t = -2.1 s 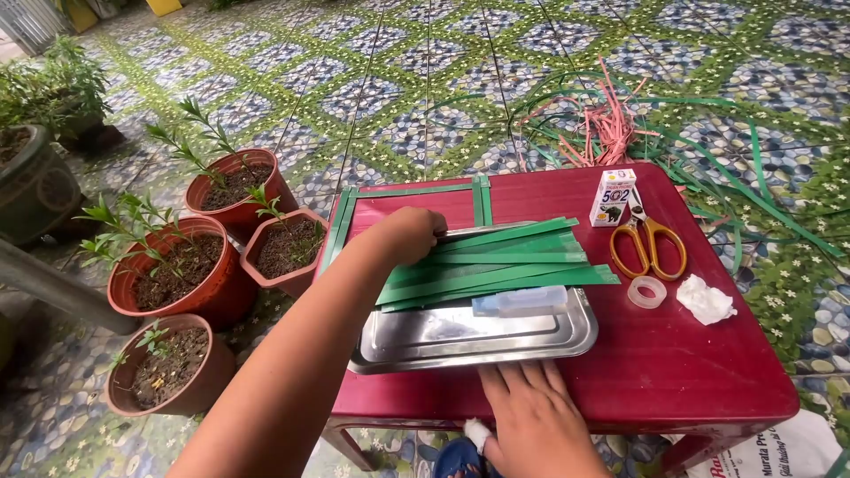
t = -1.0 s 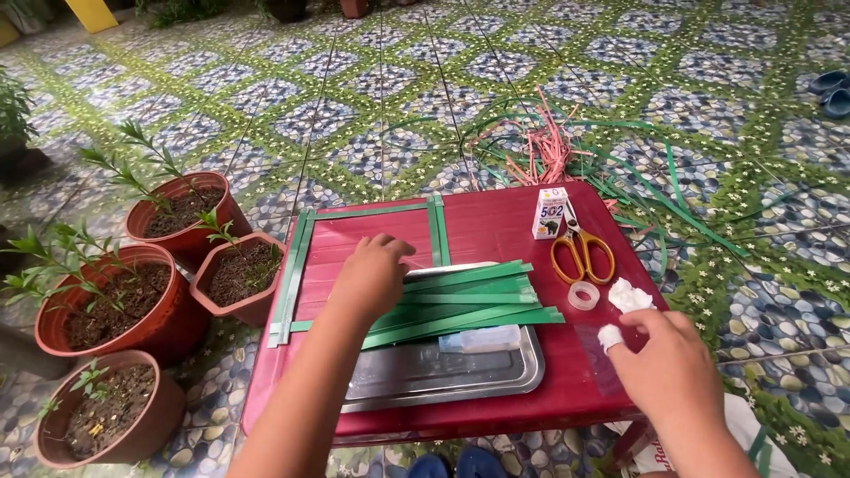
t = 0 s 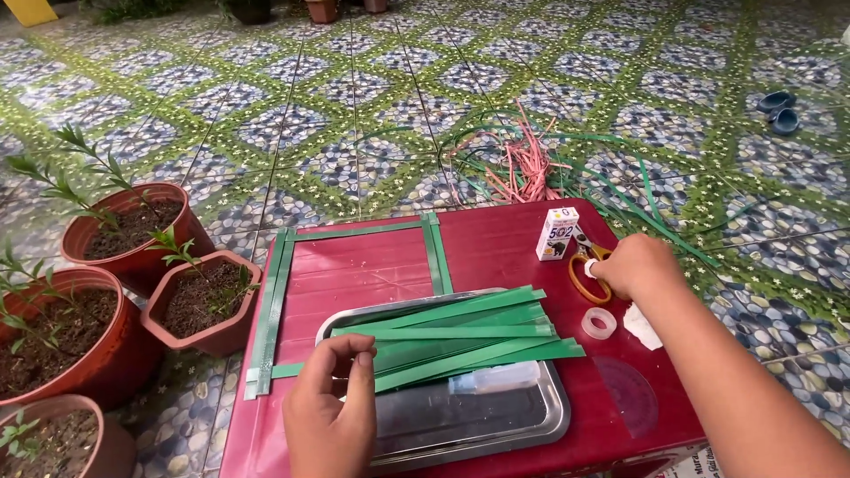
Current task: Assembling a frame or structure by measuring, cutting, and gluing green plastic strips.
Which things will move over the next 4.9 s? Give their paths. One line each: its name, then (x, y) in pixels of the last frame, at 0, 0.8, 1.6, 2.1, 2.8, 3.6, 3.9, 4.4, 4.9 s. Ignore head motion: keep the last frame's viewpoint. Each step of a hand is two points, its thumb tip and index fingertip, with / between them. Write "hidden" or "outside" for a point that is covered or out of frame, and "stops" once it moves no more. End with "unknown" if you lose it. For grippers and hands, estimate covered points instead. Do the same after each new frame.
metal tray of green strips: (445, 377) (445, 377) (445, 377) (445, 377) (444, 379) (445, 378) (444, 371) (410, 323) (356, 261)
white 502 glue box: (556, 234) (555, 236) (528, 389) (543, 392) stops
left hand: (362, 357)/(372, 350) (321, 355)/(331, 344) (318, 358)/(329, 346) (310, 367)/(322, 355) (319, 415)/(300, 428) (312, 426)/(316, 435) (311, 419)/(310, 425) (288, 366)/(281, 382) (257, 286)/(243, 295)
right hand: (596, 268)/(615, 278) (571, 242)/(560, 209) (535, 415)/(542, 365) (550, 420)/(553, 350) (566, 404)/(578, 348) (587, 413)/(559, 400) (584, 405)/(557, 391) (543, 345)/(520, 335) (456, 274)/(453, 274)

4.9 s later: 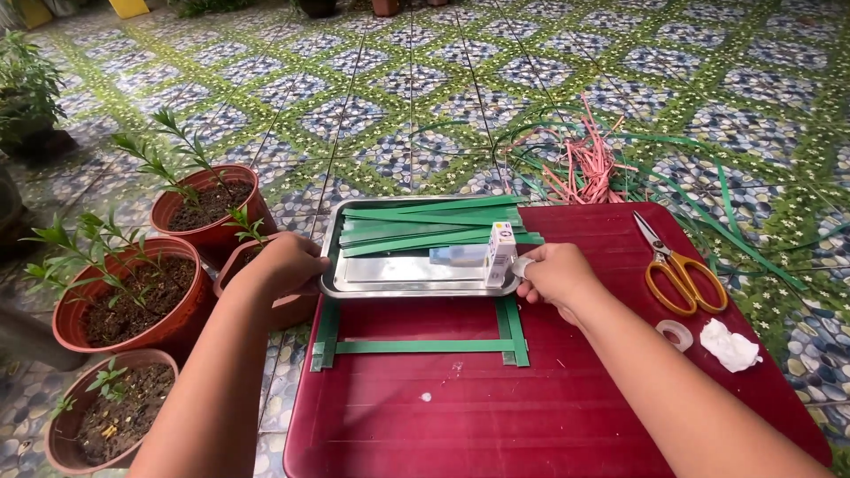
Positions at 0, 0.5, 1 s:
left hand: (329, 262)/(317, 269) (332, 269)/(327, 281) (310, 256)/(318, 250)
right hand: (519, 267)/(516, 267) (519, 272)/(508, 271) (581, 295)/(564, 285)

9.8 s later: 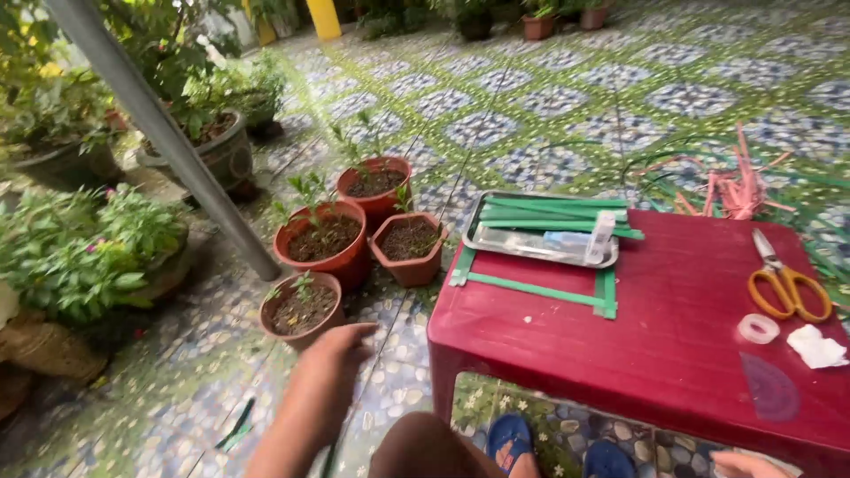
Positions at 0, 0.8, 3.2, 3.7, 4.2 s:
long green plastic strap: hidden hidden (336, 261) (501, 146) (660, 157)
left hand: (364, 358)/(371, 328) (577, 336)/(581, 317) (365, 332)/(363, 340) outside outside

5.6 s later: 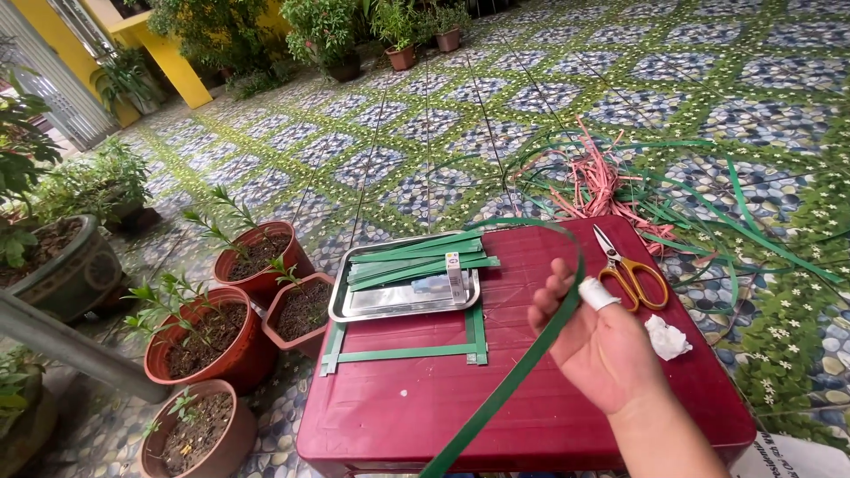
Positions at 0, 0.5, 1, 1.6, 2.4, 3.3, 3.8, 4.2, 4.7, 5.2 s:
long green plastic strap: (531, 358) (447, 351) (481, 365) (424, 360) (419, 371) (426, 367) (436, 366) (435, 369) (410, 375) (413, 378)
right hand: (585, 281)/(558, 264) (596, 281)/(558, 267) (493, 359)/(460, 341) (534, 341)/(524, 346) (552, 323)/(539, 317) (589, 300)/(583, 286) (571, 317)/(573, 314) (574, 321)/(568, 321) (605, 295)/(608, 281) (614, 289)/(616, 284)

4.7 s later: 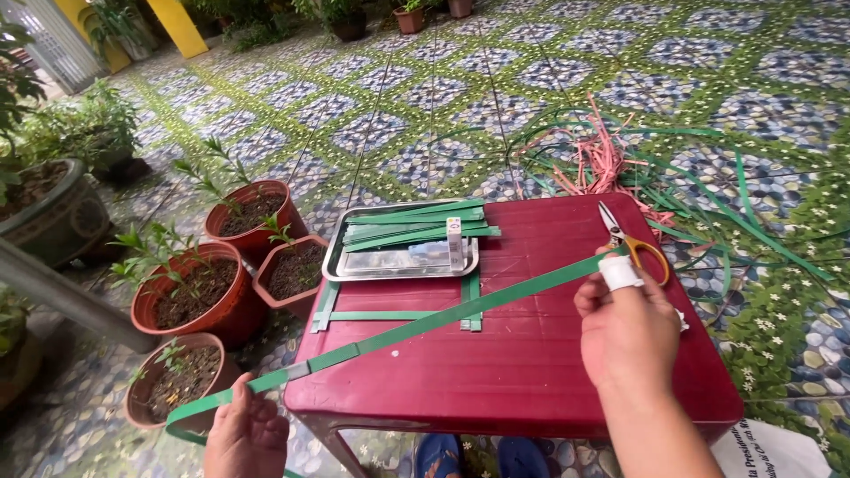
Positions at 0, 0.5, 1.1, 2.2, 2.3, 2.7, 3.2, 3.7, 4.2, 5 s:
long green plastic strap: (398, 335) (401, 337) (401, 337) (401, 332) (400, 332) (420, 345) (430, 359) (421, 366) (399, 363) (358, 402)
left hand: (240, 384)/(248, 378) (245, 388)/(255, 375) (249, 388)/(257, 374) (256, 383)/(264, 373) (255, 383)/(262, 374) (250, 388)/(260, 377) (231, 396)/(247, 396) (225, 430)/(231, 430) (240, 399)/(250, 389) (72, 434)/(101, 435)
right hand: (605, 266)/(609, 252) (615, 261)/(617, 256) (620, 255)/(620, 255) (636, 254)/(613, 251) (635, 254)/(614, 251) (636, 249)/(624, 250) (672, 250)/(650, 290) (650, 272)/(640, 307) (650, 248)/(612, 268) (640, 277)/(599, 306)

